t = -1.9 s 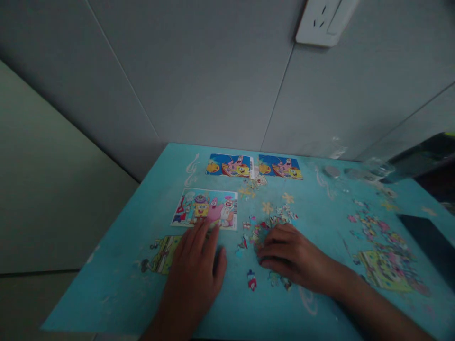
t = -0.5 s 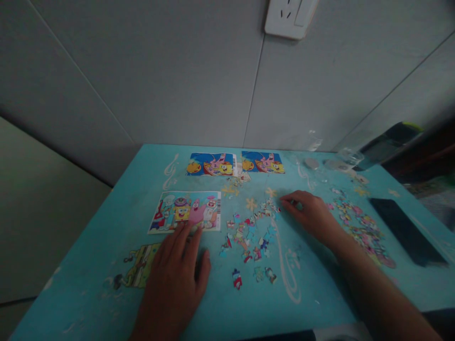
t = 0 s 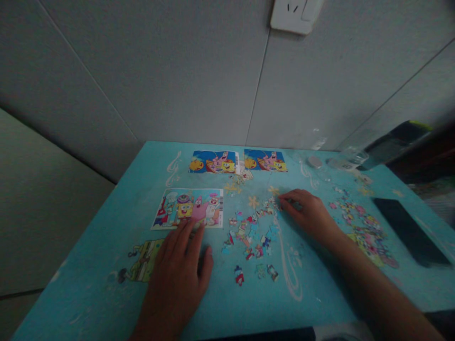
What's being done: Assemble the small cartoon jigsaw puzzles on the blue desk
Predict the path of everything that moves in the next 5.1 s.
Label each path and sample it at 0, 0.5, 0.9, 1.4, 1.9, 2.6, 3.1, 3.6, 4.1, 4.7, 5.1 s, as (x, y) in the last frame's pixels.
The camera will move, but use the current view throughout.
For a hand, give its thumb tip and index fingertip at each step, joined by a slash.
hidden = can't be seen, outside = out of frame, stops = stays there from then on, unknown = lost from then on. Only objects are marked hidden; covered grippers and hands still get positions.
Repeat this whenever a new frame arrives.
pale green jigsaw piece: (261, 271) (261, 271) (261, 271) (261, 271) (261, 271) (261, 271) (257, 272) (256, 272) (253, 194) stops
small multicolored jigsaw piece: (279, 201) (236, 193) (230, 191) (231, 191) hidden hidden hidden hidden hidden hidden hidden
right hand: (284, 201)/(279, 201) (240, 196)/(237, 194) (232, 193)/(231, 193) (233, 193)/(232, 193) (275, 206)/(269, 205) (266, 266)/(261, 263) (262, 283)/(258, 269) (262, 282)/(257, 277) (254, 193)/(252, 194) (253, 191)/(250, 192) (255, 189)/(253, 191)

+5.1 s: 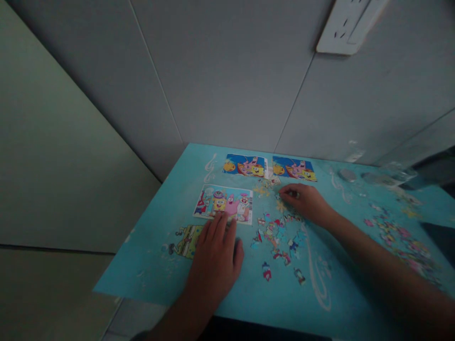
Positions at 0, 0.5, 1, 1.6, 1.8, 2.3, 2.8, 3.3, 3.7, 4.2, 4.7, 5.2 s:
pale green jigsaw piece: (280, 196) (302, 192) (340, 207) (334, 211) (333, 210) (294, 216) hidden hidden hidden hidden hidden hidden
light blue jigsaw piece: hidden hidden hidden hidden hidden hidden hidden hidden (299, 240) (311, 218) (308, 222) (309, 218)
right hand: (283, 195)/(280, 196) (294, 192)/(289, 186) (326, 201)/(321, 198) (320, 206)/(314, 203) (320, 207)/(314, 203) (305, 223)/(297, 219) (306, 225)/(297, 221) (309, 235)/(300, 234) (304, 245)/(296, 240) (319, 223)/(312, 222) (317, 224)/(309, 222) (322, 223)/(313, 218)

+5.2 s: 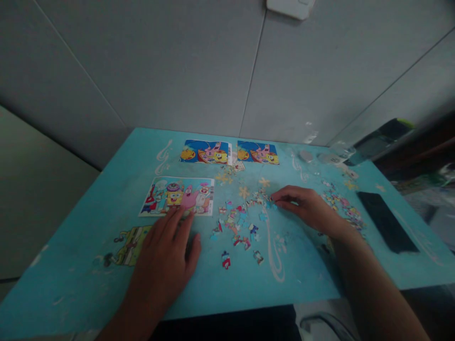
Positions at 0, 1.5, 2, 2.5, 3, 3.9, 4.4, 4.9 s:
light blue jigsaw piece: (263, 217) (263, 226) (262, 216) (265, 216) (268, 208) (264, 222) stops
right hand: (280, 204)/(273, 200) (271, 232)/(261, 229) (269, 218)/(258, 217) (270, 216)/(266, 216) (276, 208)/(266, 205) (270, 223)/(265, 224) stops

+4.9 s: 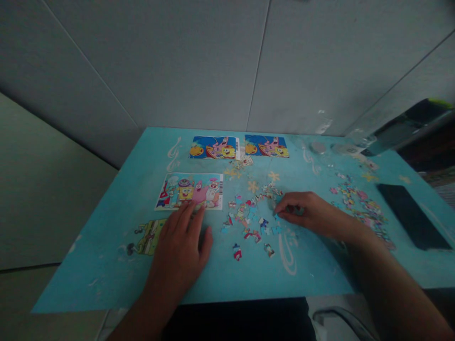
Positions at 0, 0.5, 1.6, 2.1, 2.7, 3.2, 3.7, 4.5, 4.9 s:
right hand: (282, 215)/(277, 215) (280, 213)/(272, 210) (276, 211)/(266, 209) (273, 213)/(263, 209) (268, 218)/(257, 211) (269, 216)/(257, 210) (265, 225)/(255, 214) (266, 224)/(255, 218) (254, 238)/(238, 223)

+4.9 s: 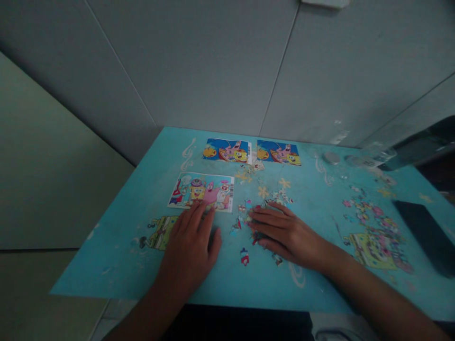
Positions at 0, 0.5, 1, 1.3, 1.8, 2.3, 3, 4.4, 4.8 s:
blue and pink jigsaw piece: hidden (247, 205) (248, 202) (264, 189) (306, 187) (307, 188) hidden hidden hidden
right hand: (263, 244)/(247, 228) (253, 210)/(247, 203) (252, 205)/(250, 200) (273, 195)/(266, 189) (310, 185)/(308, 187) (310, 186)/(311, 191) (286, 197)/(279, 193) (279, 210)/(270, 203) (280, 203)/(270, 199)

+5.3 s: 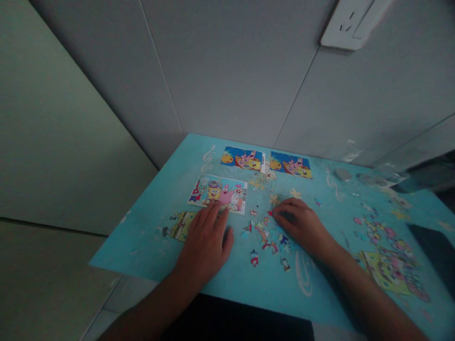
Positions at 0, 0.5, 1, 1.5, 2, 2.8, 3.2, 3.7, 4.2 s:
red and blue jigsaw piece: (250, 226) (250, 226) (250, 227) (253, 190) stops
left hand: (230, 230)/(230, 211) (230, 229)/(230, 211) (230, 230)/(230, 211) (232, 220)/(234, 203) (239, 197)/(249, 192) (238, 198)/(252, 194) (236, 200)/(252, 195) stops
right hand: (278, 215)/(274, 214) (257, 230)/(251, 220) (256, 229)/(254, 228) (256, 191)/(255, 192) (258, 197)/(257, 195) (256, 196)/(254, 195) (258, 197)/(256, 197) (259, 197)/(256, 196) (282, 209)/(275, 206)

